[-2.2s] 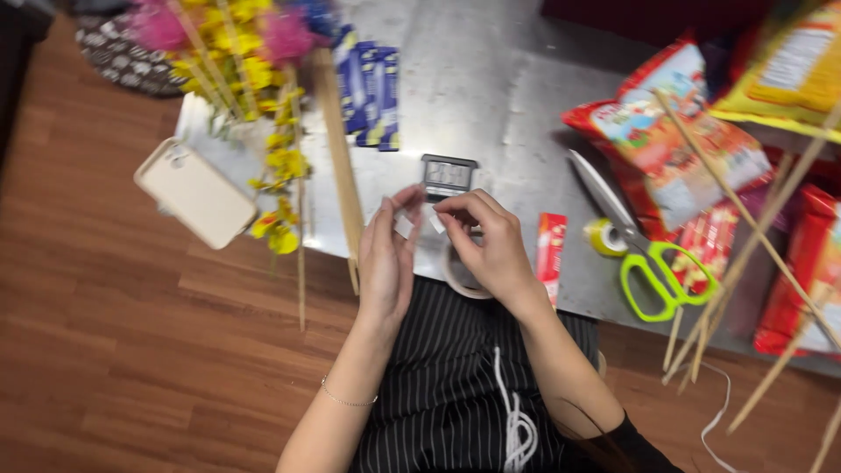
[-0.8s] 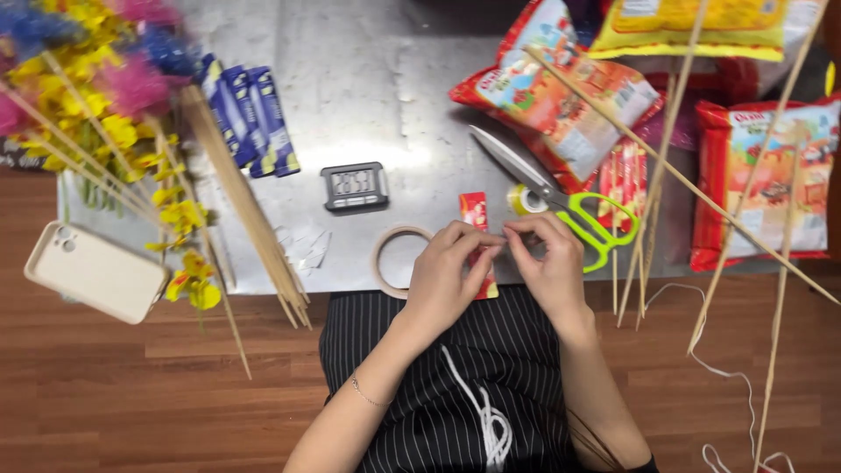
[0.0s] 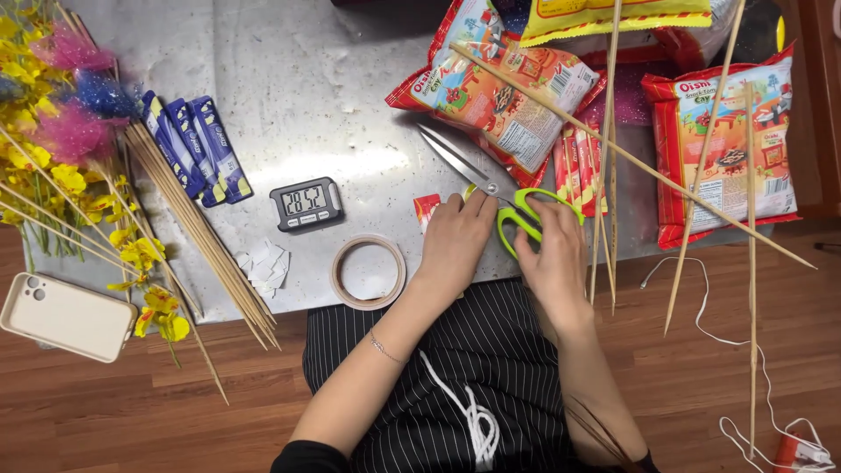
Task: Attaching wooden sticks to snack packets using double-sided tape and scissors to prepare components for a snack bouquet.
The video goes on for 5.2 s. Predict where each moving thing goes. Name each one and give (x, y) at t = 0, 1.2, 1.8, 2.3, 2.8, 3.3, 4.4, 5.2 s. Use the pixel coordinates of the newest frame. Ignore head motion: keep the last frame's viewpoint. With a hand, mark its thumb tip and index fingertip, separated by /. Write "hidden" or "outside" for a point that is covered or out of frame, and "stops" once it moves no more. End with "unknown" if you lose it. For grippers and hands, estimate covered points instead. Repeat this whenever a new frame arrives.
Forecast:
pink tulle flower on a stick: (74, 134) (74, 134) (74, 134) (74, 134) (74, 134) (78, 131) (106, 127) (84, 129)
small yellow tape roll: (476, 196) (466, 213) stops
left hand: (473, 219)/(488, 210) (464, 238)/(460, 232) (242, 287)/(245, 286) (82, 335)/(86, 331) (52, 276)/(46, 264) (79, 266)/(60, 240) (28, 271)/outside (60, 268)/(36, 249)
right hand: (521, 233)/(528, 201) (503, 238)/(517, 214) (271, 278)/(256, 275) (106, 337)/(85, 326) (91, 272)/(60, 260) (110, 249)/(86, 243) (119, 233)/(116, 230) (90, 239)/(82, 244)

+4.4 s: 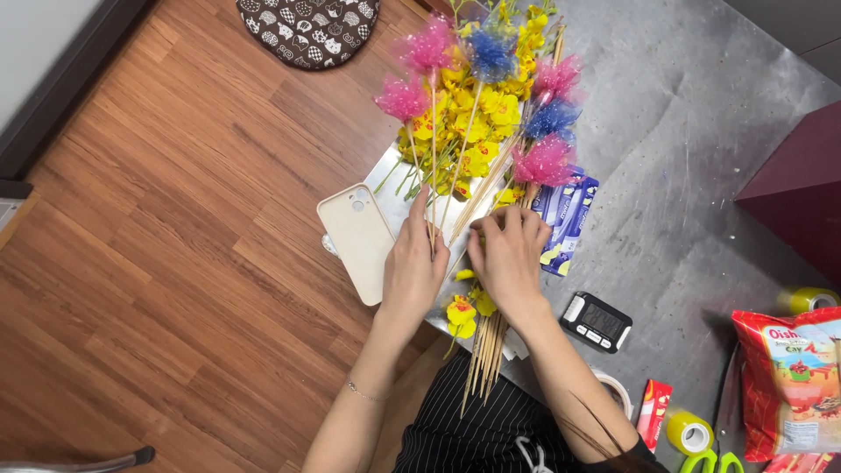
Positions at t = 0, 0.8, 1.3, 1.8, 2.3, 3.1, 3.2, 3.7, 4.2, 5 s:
wooden skewer: hidden hidden hidden hidden hidden (504, 240) (508, 217) (561, 298) (549, 311) (507, 280)
wooden skewer: hidden hidden hidden hidden hidden hidden hidden (560, 287) (545, 301) (507, 271)
pink tulle flower on a stick: (544, 162) (546, 162) (556, 179) (555, 179) (562, 179) (550, 174) stops
left hand: (439, 238)/(425, 182) (445, 244)/(442, 217) (455, 243)/(460, 226) (462, 222)/(469, 200) (471, 235)/(468, 226) (500, 294)/(494, 274) (506, 309)/(499, 290) (530, 375)/(531, 362) (529, 364)/(534, 331) (463, 308)/(475, 291)
right hand: (477, 237)/(478, 234) (470, 235)/(462, 233) (496, 251)/(483, 241) (485, 227)/(486, 214) (494, 225)/(493, 202) (491, 262)/(489, 248) (499, 273)/(505, 249) (537, 350)/(555, 323) (534, 366)/(544, 339) (494, 324)/(506, 299)

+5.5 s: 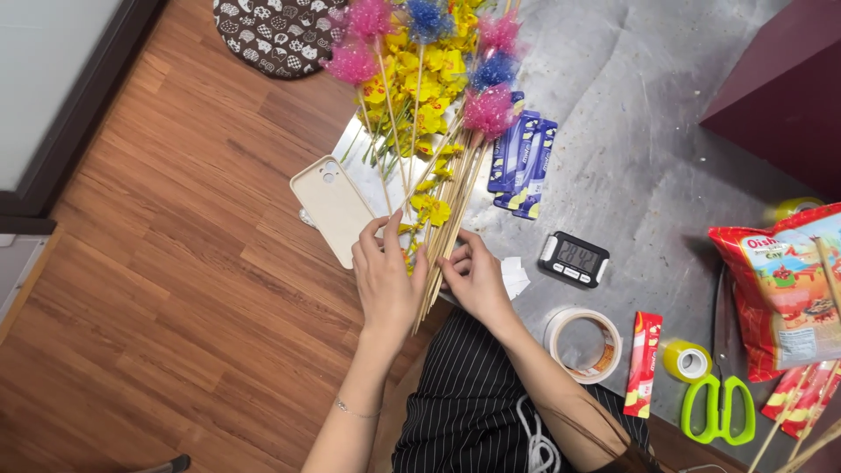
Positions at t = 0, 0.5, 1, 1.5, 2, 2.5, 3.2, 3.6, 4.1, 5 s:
slim red snack packet: (643, 364) (643, 364) (643, 364) (643, 364) (643, 364) (639, 369) (643, 352) (635, 347) stops
wooden skewer: (449, 234) (457, 220) (481, 238) (588, 290) (686, 377) (682, 375) (663, 381) stops
left hand: (419, 250)/(397, 214) (432, 252)/(422, 220) (461, 267)/(456, 241) (604, 319)/(602, 303) (668, 392)/(678, 368) (657, 443)/(708, 350) (684, 432)/(691, 321) (671, 406)/(683, 357) (672, 407)/(683, 362) (664, 406)/(674, 364)
right hand: (440, 260)/(456, 234) (446, 253)/(461, 235) (469, 273)/(473, 255) (567, 343)/(572, 314) (674, 429)/(692, 390) (675, 427)/(691, 394) (661, 422)/(668, 398) (655, 418)/(658, 400) stops

